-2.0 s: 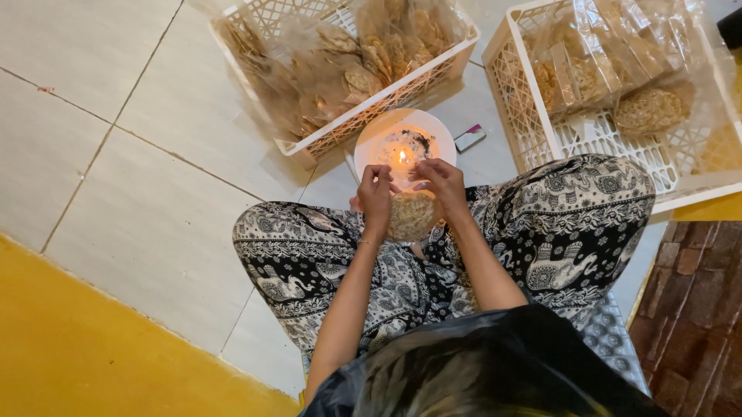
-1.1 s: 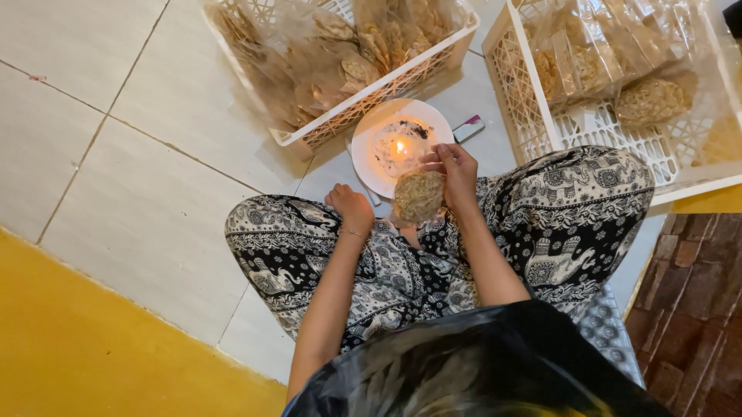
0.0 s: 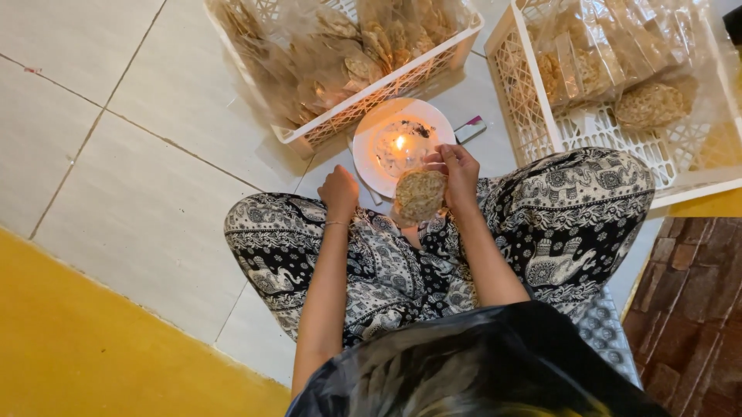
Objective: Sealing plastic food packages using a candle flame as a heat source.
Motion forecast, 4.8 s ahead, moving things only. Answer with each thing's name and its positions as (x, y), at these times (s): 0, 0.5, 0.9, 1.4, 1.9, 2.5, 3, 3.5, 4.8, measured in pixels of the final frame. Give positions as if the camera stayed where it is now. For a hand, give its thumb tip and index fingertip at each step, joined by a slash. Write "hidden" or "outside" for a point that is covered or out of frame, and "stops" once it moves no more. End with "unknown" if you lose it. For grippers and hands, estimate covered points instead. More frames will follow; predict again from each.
clear plastic packet of round crackers: (420, 192) (420, 190) (418, 187) (410, 196) stops
left hand: (346, 178)/(347, 179) (344, 154)/(342, 153) (333, 148)/(326, 132) (388, 148)/(392, 148) (381, 160)/(388, 165) (383, 162)/(384, 165) (382, 160)/(384, 164) (382, 158)/(386, 164) (388, 155)/(391, 161)
right hand: (447, 145)/(441, 147) (448, 142)/(442, 144) (446, 141)/(440, 144) (425, 149)/(421, 152) (423, 155)/(416, 163) (430, 154)/(425, 160) (430, 150)/(424, 158) (431, 151)/(423, 160) (436, 151)/(430, 158)

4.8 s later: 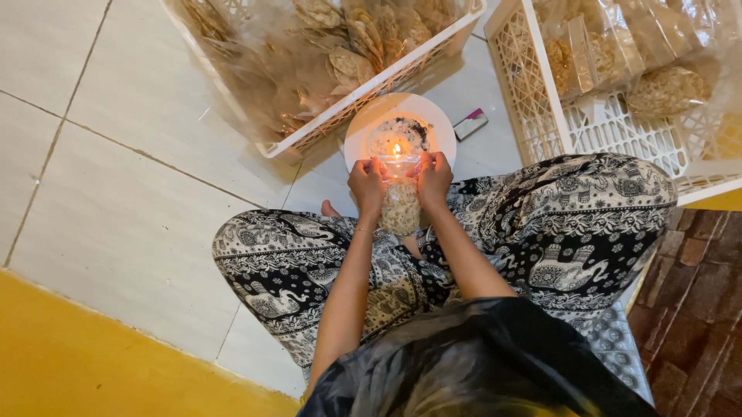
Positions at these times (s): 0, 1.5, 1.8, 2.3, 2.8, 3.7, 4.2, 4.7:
clear plastic packet of round crackers: (400, 205) (403, 225) (402, 220) (404, 221) (403, 223) (401, 220) (399, 219) (396, 216)
left hand: (375, 160)/(378, 165) (381, 178)/(385, 182) (384, 175)/(388, 179) (384, 173)/(389, 178) (382, 173)/(387, 180) (379, 172)/(384, 176) (374, 172)/(379, 176) (368, 172)/(372, 175)
right hand: (425, 153)/(419, 160) (407, 177)/(416, 182) (411, 180)/(412, 178) (408, 176)/(407, 174) (406, 179)/(403, 165) (408, 175)/(403, 152) (403, 175)/(404, 169) (405, 172)/(407, 168)

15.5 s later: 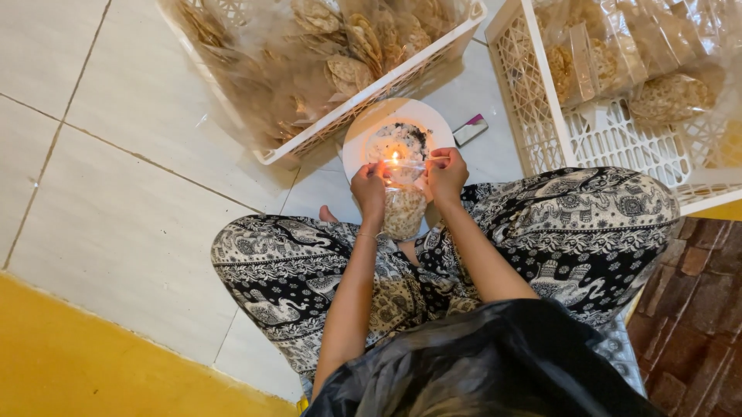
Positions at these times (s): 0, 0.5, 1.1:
right hand: (432, 164)/(432, 155) (428, 163)/(424, 158) (419, 166)/(421, 166)

